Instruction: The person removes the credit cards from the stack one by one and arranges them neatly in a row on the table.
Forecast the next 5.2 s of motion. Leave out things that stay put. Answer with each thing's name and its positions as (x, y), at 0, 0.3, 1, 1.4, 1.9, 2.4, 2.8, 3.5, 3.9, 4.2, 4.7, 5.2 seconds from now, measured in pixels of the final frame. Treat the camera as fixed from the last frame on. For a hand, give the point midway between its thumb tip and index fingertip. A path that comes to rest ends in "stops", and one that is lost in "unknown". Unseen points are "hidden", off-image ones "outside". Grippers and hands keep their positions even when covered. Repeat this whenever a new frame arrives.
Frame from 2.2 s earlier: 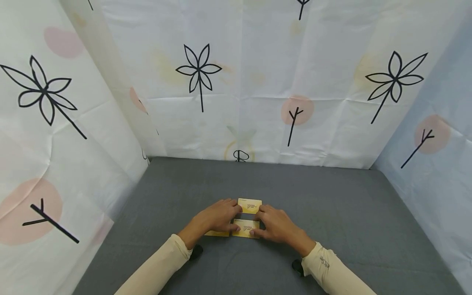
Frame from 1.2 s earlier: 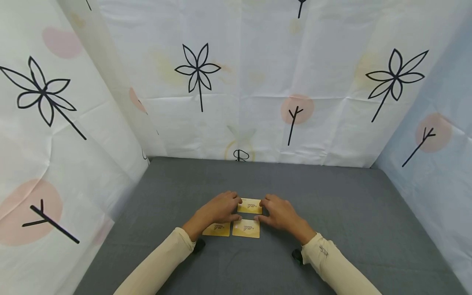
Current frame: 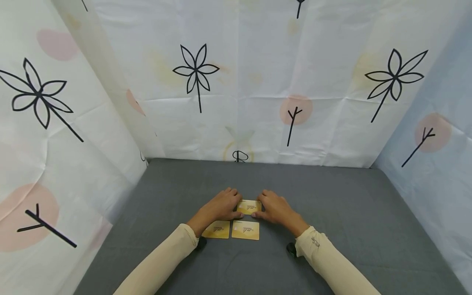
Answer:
yellow credit card: (249, 207) (249, 208) (249, 207) (250, 208) (249, 207) (250, 208) (250, 207) (252, 208) (253, 208) (255, 210) (258, 212) (259, 214)
left hand: (241, 209) (243, 210) (242, 209) (242, 209) (242, 209) (242, 209) (243, 209) (245, 210) (245, 211) (246, 213) (249, 214) (250, 216)
right hand: (253, 210) (253, 210) (253, 211) (253, 209) (253, 209) (253, 210) (253, 211) (255, 212) (257, 213) (258, 214) (261, 216) (263, 218)

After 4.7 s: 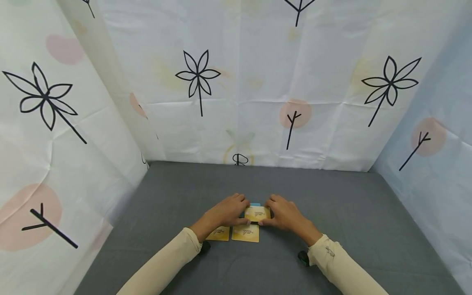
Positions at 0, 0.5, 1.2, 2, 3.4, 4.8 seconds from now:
yellow credit card: (257, 214) (259, 216) (262, 218) (265, 222) (269, 226) (274, 227)
left hand: (249, 216) (250, 218) (253, 221) (256, 224) (259, 228) (264, 228)
right hand: (261, 218) (263, 220) (267, 223) (270, 226) (274, 230) (279, 231)

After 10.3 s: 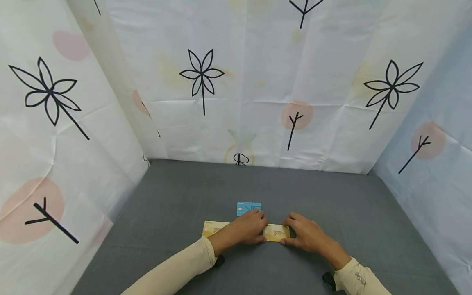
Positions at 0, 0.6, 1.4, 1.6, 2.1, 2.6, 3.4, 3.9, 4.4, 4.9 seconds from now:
left hand: (265, 235) (265, 236) (265, 235) (264, 235) (261, 224) (250, 213) (240, 209) stops
right hand: (281, 237) (281, 237) (281, 237) (279, 235) (276, 221) (265, 213) (255, 211) stops

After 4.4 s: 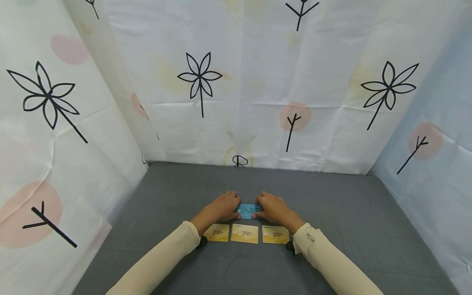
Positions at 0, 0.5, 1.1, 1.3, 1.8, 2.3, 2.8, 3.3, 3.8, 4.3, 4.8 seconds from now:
blue credit card: (249, 211) (249, 211) (248, 211) (248, 211) (249, 210) (249, 210) (250, 210) (253, 209) (255, 210) (257, 212) (259, 213)
left hand: (239, 212) (239, 212) (238, 214) (239, 213) (239, 213) (239, 212) (239, 213) (240, 212) (243, 213) (246, 215) (248, 216)
right hand: (254, 213) (253, 214) (252, 214) (252, 214) (252, 213) (253, 212) (253, 212) (256, 212) (259, 212) (262, 214) (264, 216)

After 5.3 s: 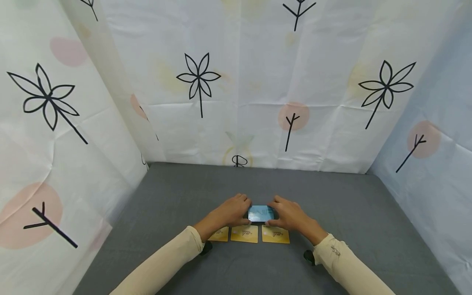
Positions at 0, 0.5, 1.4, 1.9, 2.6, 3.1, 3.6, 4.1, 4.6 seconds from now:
blue credit card: (261, 214) (264, 216) (270, 219) (272, 221) (275, 222) (278, 224) (281, 226) (285, 228) (289, 231)
left hand: (250, 217) (252, 219) (259, 221) (261, 224) (264, 225) (267, 226) (270, 227) (274, 229) (277, 231)
right hand: (265, 217) (269, 219) (276, 223) (277, 224) (280, 226) (285, 228) (287, 230) (290, 232) (295, 236)

